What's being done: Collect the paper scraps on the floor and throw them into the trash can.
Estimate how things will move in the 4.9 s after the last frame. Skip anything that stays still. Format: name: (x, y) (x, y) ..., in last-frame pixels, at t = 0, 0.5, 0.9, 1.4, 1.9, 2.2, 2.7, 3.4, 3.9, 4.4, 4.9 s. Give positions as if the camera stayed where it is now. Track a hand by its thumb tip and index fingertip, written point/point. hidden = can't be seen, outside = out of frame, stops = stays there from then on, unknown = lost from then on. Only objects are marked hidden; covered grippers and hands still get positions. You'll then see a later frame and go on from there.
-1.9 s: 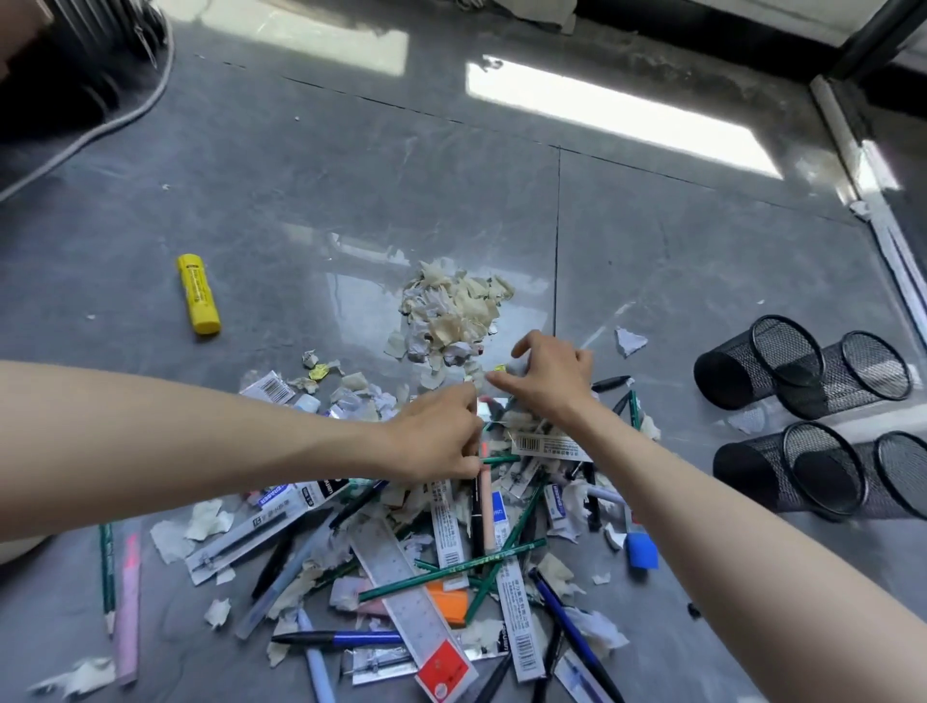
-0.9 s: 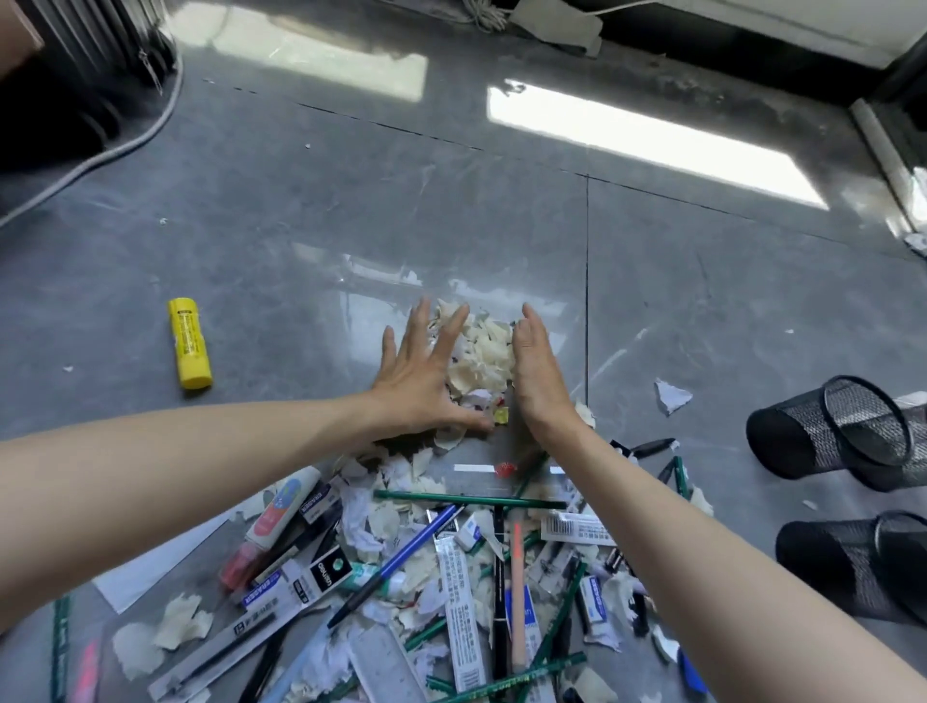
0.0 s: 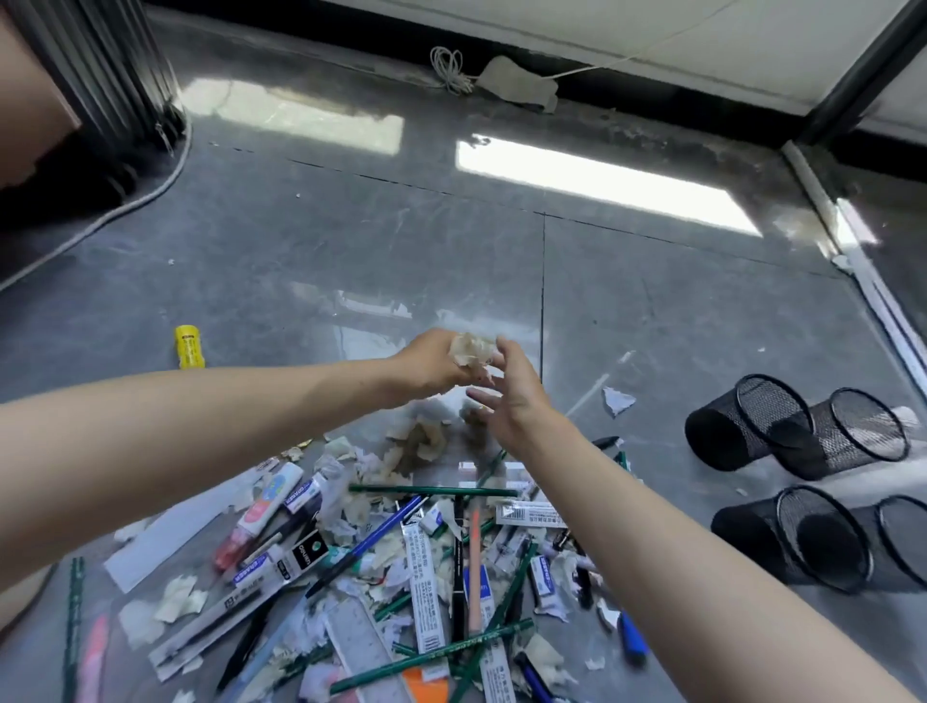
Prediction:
heap of torn paper scraps: (472, 352) (174, 350) outside outside outside outside outside outside outside hidden hidden
pink and white glue tube: (258, 516) (258, 516) (258, 516) (258, 516) (258, 516) (258, 516) (258, 516) (257, 510) (281, 549) (269, 416) (344, 333)
pen refill packet with black end: (239, 603) (239, 603) (239, 603) (239, 603) (239, 603) (239, 603) (239, 603) (239, 603) (231, 608) (228, 477) (275, 411)
blue ballpoint pen: (368, 542) (368, 542) (368, 542) (368, 542) (368, 542) (368, 542) (368, 542) (351, 562) (403, 474) (395, 437) (351, 380)
left hand: (479, 371)/(493, 370) (185, 406)/(219, 388) outside outside outside outside (192, 511)/(212, 492) (241, 534)/(236, 518) (273, 581)/(257, 573) (277, 445)/(267, 419) (348, 342)/(341, 322)
right hand: (491, 343)/(469, 357) (153, 344)/(120, 363) outside outside outside outside (290, 483)/(282, 505) (373, 557)/(356, 514) (419, 467)/(415, 457) (392, 444)/(399, 428) (399, 382)/(375, 356)

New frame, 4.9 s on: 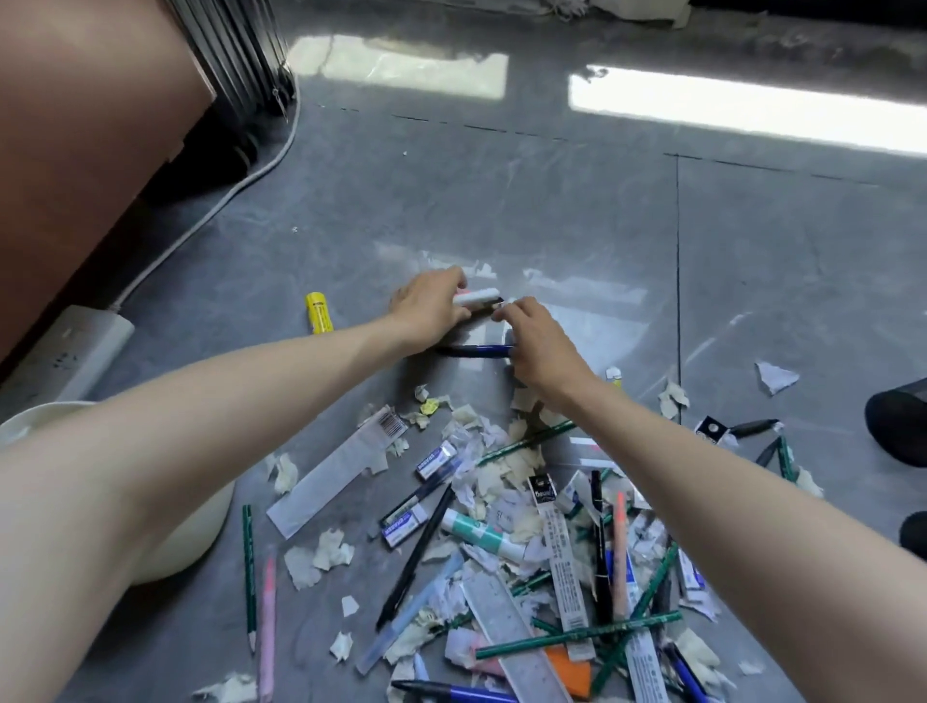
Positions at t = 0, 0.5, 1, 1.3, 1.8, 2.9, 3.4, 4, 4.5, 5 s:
pink and white glue tube: (463, 300) (471, 319) (479, 339) stops
pen refill packet with black end: (411, 373) (447, 313) stops
blue ballpoint pen: (478, 351) (503, 353) stops
green pencil: (526, 442) (531, 442) (550, 418) (503, 321) (509, 312) (485, 324) stops
pen refill packet with black end: (796, 630) (796, 630) (796, 630) (796, 630) (796, 630) (801, 570) (704, 462) (611, 462) (626, 456) (567, 394)
clear pen refill packet: (705, 435) (705, 435) hidden hidden hidden hidden (692, 525) (676, 500) (716, 485) (561, 391)
left hand: (469, 310)/(460, 289) (520, 378)/(509, 360) (532, 425)/(520, 418) (463, 315)/(450, 317) (506, 326)/(496, 313) (698, 535)/(691, 510) (673, 450)/(668, 456) (622, 458)/(604, 463) (631, 486)/(613, 486) (580, 382)/(568, 394)
right hand: (523, 353)/(497, 325) (573, 416)/(571, 416) (590, 409)/(564, 374) (656, 387)/(663, 352) (747, 432)/(751, 404) (785, 475)/(768, 488) (695, 498)/(760, 537) (658, 497)/(690, 501) (697, 500)/(694, 508) (630, 474)/(618, 464)

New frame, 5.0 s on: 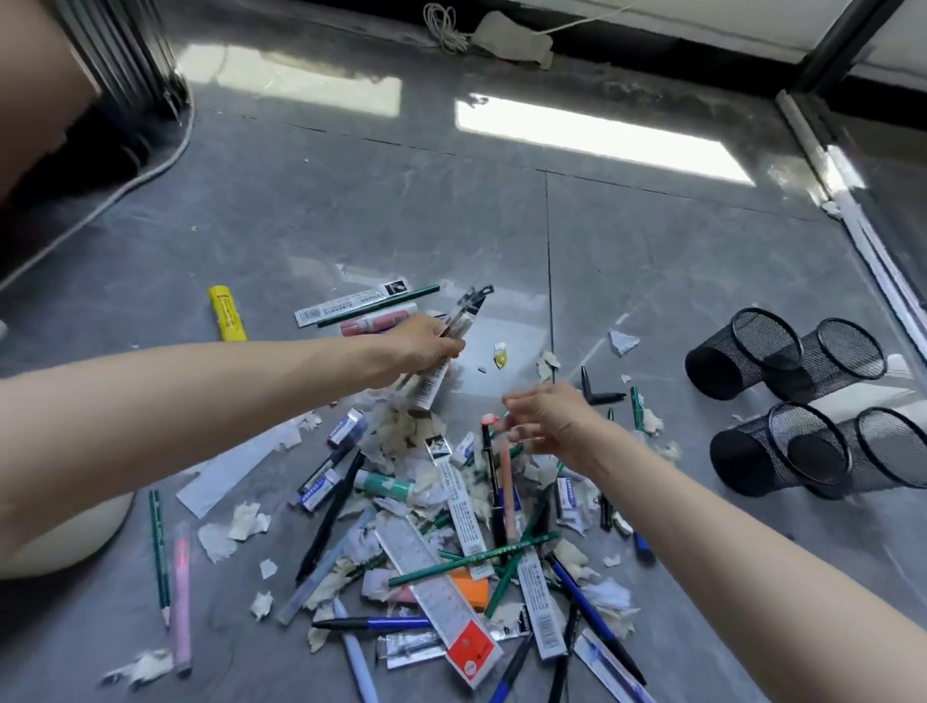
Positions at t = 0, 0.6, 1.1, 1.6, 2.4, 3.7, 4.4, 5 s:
pen refill packet with black end: (446, 345) (399, 292) (366, 304) stops
clear pen refill packet: (446, 349) (397, 286) (360, 267) stops
black pen: (492, 486) (515, 452) (467, 346) (382, 272) (334, 298) stops
salmon pink pen: (507, 490) (526, 481) (442, 348) (378, 265) (314, 256) (314, 256) (274, 198) (378, 327)
left hand: (464, 344)/(454, 354) (391, 310)/(378, 272) (448, 367)/(436, 381) (367, 300)/(363, 306) (307, 414)/(302, 392) (214, 272)/(206, 257) (251, 232)/(243, 236) (344, 319)/(340, 304)
right hand: (507, 415)/(500, 411) (500, 433)/(514, 449) (461, 307)/(447, 329) (379, 285)/(388, 289) (404, 394)/(384, 361) (363, 314)/(369, 284) (361, 317)/(369, 285) (437, 344)/(436, 294)

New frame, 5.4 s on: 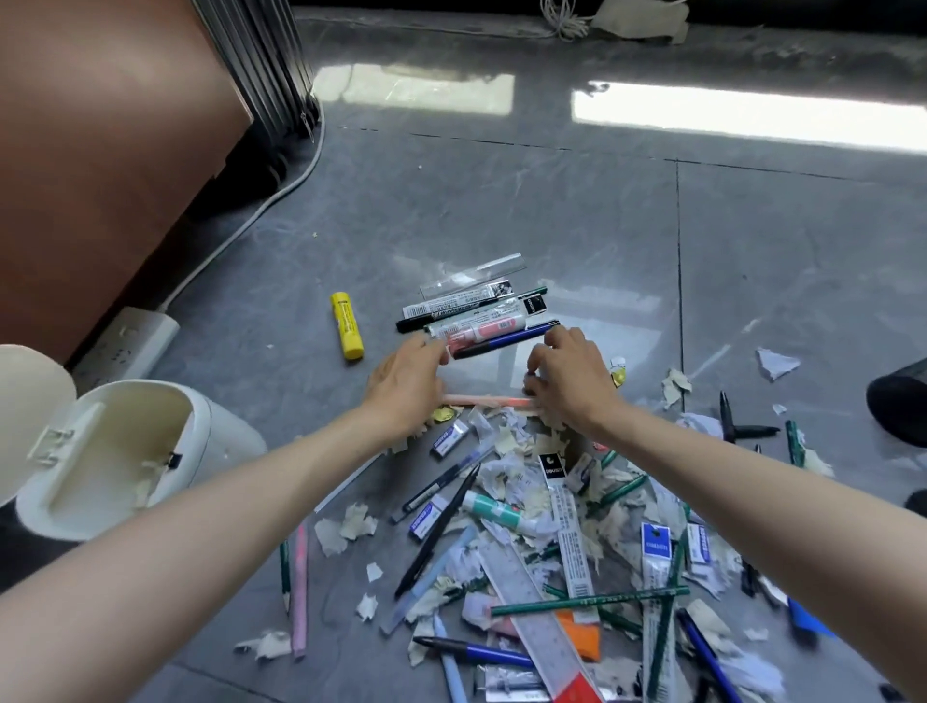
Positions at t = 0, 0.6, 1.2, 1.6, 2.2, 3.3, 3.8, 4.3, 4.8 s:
heap of torn paper scraps: (514, 457) (514, 457) (514, 457) (514, 457) (514, 457) (514, 457) (514, 457) (509, 461) (628, 424)
salmon pink pen: (488, 401) (489, 310) (484, 319) stops
long silver and white packet: (352, 475) (371, 440) (374, 440) (386, 439) (402, 373) (455, 309) stops
small eraser in blue and white sleeve: (450, 438) (450, 438) (450, 438) (452, 447) (471, 407) (502, 297) (494, 304) stops
left hand: (436, 374)/(442, 359) (361, 432)/(369, 424) (373, 419)/(373, 413) (392, 438)/(379, 410) (412, 349)/(437, 326) (396, 349)/(397, 332) (418, 426)/(394, 391) (473, 431)/(433, 368) (616, 419)/(591, 361)
right hand: (526, 369)/(531, 361) (532, 312)/(527, 307) (522, 327)/(506, 294) (442, 445)/(449, 415) (463, 417)/(465, 397) (491, 293)/(496, 286) (461, 388)/(456, 371) (536, 421)/(526, 399) (693, 361)/(719, 344)

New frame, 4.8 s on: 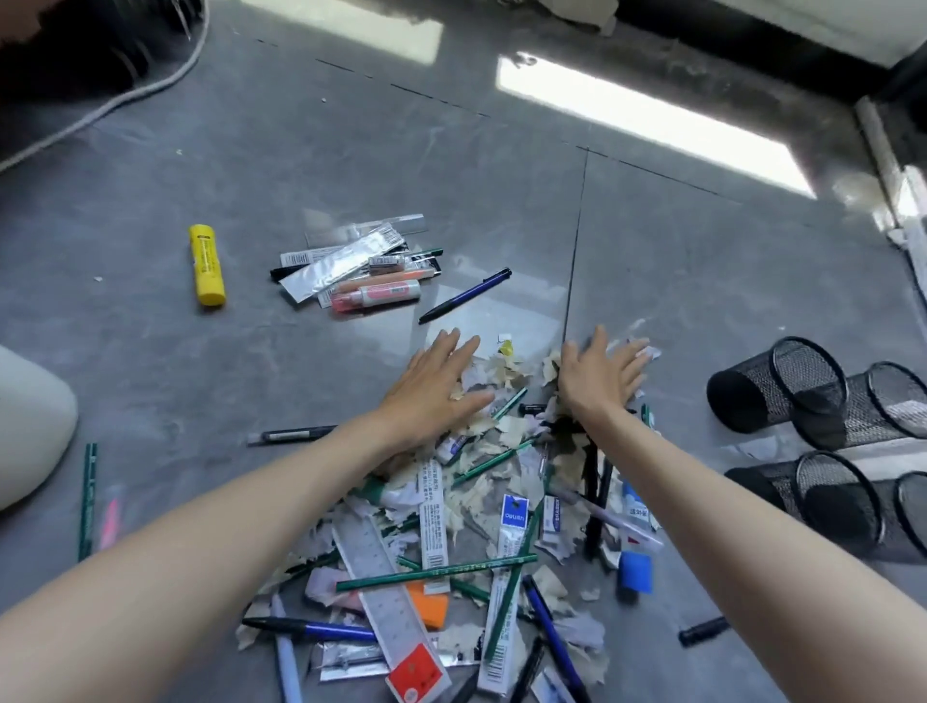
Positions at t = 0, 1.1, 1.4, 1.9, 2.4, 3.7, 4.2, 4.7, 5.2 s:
heap of torn paper scraps: (507, 399) (452, 411) (467, 394) (514, 403) (494, 388) stops
bunch of green pencils and black pen: (492, 457) (492, 457) (492, 457) (492, 457) (492, 457) (559, 436) (564, 441) (552, 467) (516, 408)
left hand: (493, 392)/(478, 333) (446, 393)/(446, 380) (439, 374)/(435, 342) (472, 404)/(498, 357) (498, 489)/(517, 456) (512, 448)/(529, 430) (534, 462)/(517, 449) (544, 431)/(546, 447) (548, 367)/(549, 395)
right hand: (573, 343)/(598, 329) (430, 427)/(431, 421) (502, 398)/(499, 369) (583, 434)/(549, 374) (550, 411)/(545, 386) (571, 475)/(587, 473) (538, 491)/(564, 503) (591, 399)/(556, 419) (553, 296)/(511, 321)

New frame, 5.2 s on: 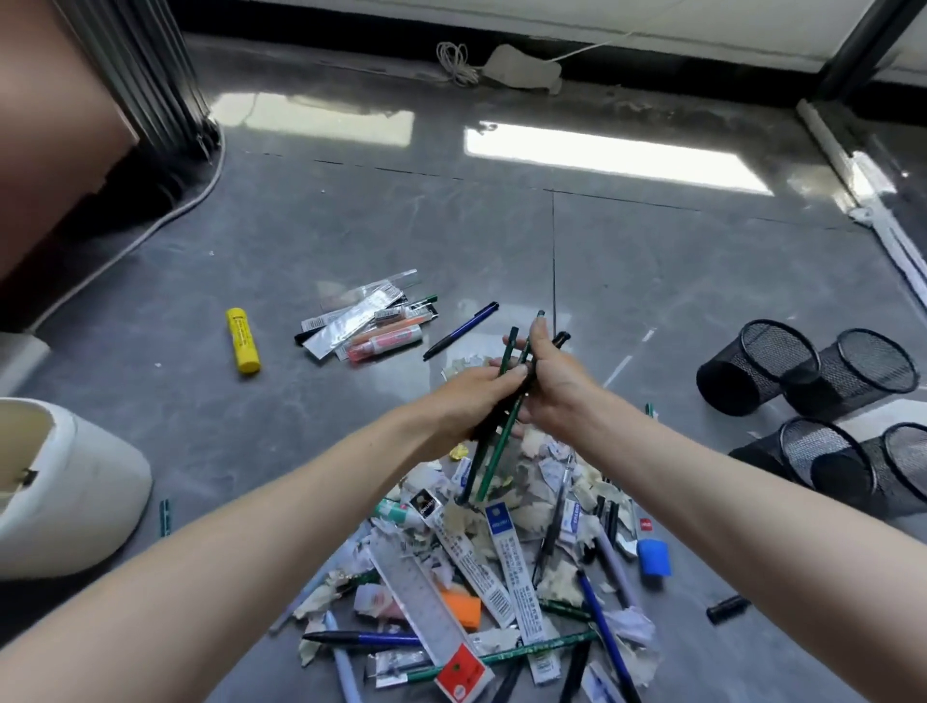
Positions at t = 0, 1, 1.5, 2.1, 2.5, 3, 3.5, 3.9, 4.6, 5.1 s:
heap of torn paper scraps: (466, 370) (501, 400) (500, 427) (496, 428) (478, 419) (489, 398) (477, 408) (499, 409) (500, 416) (518, 406)
bunch of green pencils and black pen: (503, 410) (355, 315) (337, 343) stops
small eraser in blue and white sleeve: (463, 472) (463, 472) (463, 472) (446, 441) (420, 409) (360, 376) stops
left hand: (531, 376)/(536, 399) (359, 328)/(344, 313) (457, 459)/(459, 389) (455, 432)/(436, 439) (423, 412)/(419, 395) (363, 381)/(356, 361) (414, 481)/(421, 379) (482, 437)/(469, 359) (476, 515)/(488, 416) (513, 441)/(500, 347)
right hand: (529, 318)/(497, 344) (439, 408)/(439, 364) (494, 485)/(476, 404) (464, 488)/(471, 402) (427, 468)/(444, 389) (457, 395)/(481, 358) (453, 434)/(463, 371) (466, 522)/(478, 425) (494, 497)/(509, 414) (532, 444)/(539, 372)

